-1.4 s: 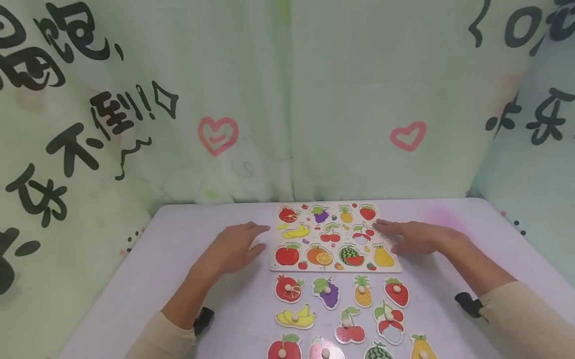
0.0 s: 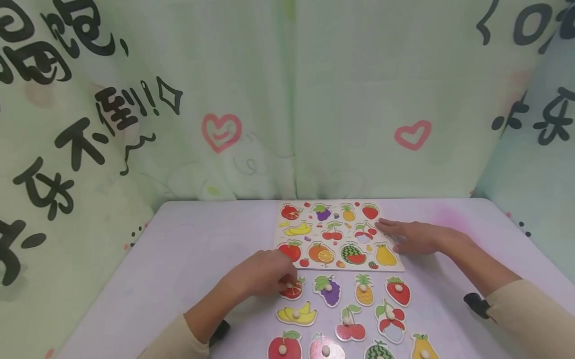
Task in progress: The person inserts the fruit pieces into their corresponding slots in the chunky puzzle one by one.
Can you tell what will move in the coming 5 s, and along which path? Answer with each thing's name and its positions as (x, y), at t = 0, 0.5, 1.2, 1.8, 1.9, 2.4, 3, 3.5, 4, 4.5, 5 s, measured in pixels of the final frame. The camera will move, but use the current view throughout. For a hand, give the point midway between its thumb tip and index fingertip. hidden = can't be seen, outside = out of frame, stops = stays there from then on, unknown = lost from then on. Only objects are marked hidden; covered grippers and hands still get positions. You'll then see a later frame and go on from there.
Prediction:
red pomegranate puzzle piece: (292, 287) (292, 288) (290, 278) (280, 244) (280, 240) (287, 219) (289, 213) stops
left hand: (301, 288) (300, 287) (299, 276) (288, 243) (288, 238) (295, 220) (297, 212) stops

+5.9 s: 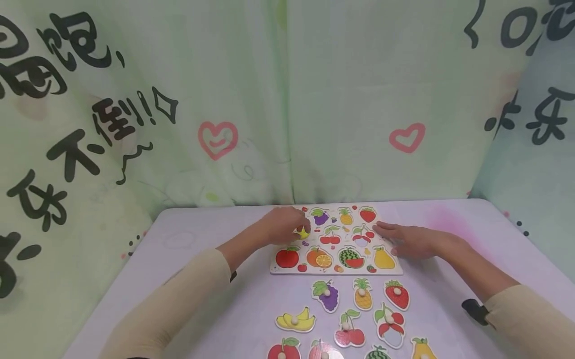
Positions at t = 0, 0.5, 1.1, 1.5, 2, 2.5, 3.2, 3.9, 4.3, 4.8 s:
purple grape puzzle piece: (326, 295) (326, 295) (329, 298) (329, 298) (328, 298) (323, 280) (317, 245) (318, 220) stops
left hand: (313, 237) (335, 285) (338, 297) (339, 295) (338, 296) (334, 277) (329, 246) (329, 222) (330, 217) (331, 217)

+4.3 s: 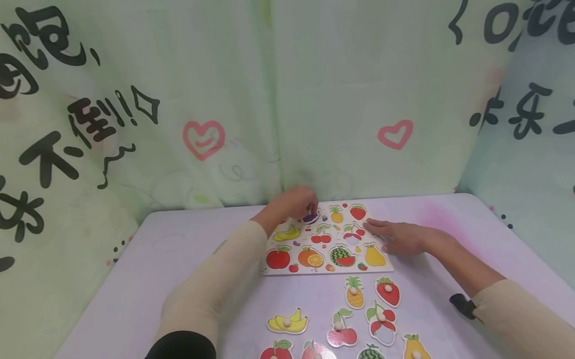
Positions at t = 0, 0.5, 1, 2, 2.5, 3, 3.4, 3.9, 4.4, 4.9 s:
left hand: (320, 216) (321, 215) (322, 216) (321, 216) (327, 223) (337, 245) (354, 266) (363, 287) stops

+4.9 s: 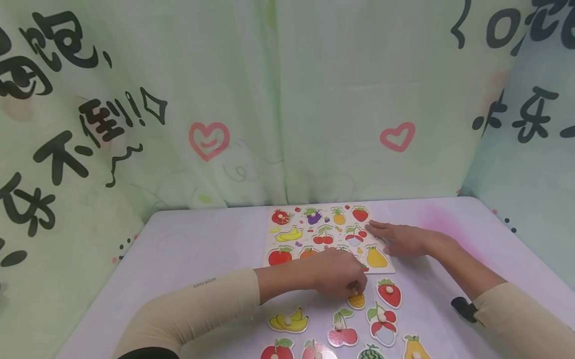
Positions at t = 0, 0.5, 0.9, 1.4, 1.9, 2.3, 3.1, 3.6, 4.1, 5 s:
pineapple puzzle piece: (356, 295) (352, 286) (346, 265) (339, 242) (338, 228) (338, 219) (339, 217) (339, 217) (340, 217) hidden
left hand: (364, 292) (360, 282) (355, 264) (348, 240) (346, 227) (346, 218) (347, 216) (347, 216) (348, 218) (359, 240)

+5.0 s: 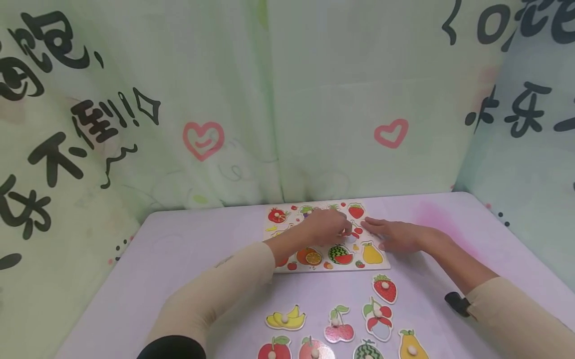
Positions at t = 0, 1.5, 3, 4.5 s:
red strawberry puzzle piece: (385, 289) (387, 291) (360, 255) (355, 210)
left hand: (355, 237) (393, 287) (367, 252) (362, 209)

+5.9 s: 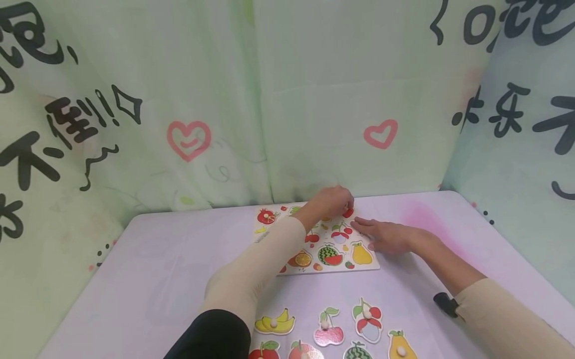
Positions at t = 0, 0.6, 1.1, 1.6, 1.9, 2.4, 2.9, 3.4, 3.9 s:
left hand: (355, 211) (355, 212) (344, 222) (326, 254) (308, 267) (283, 294) (282, 316) stops

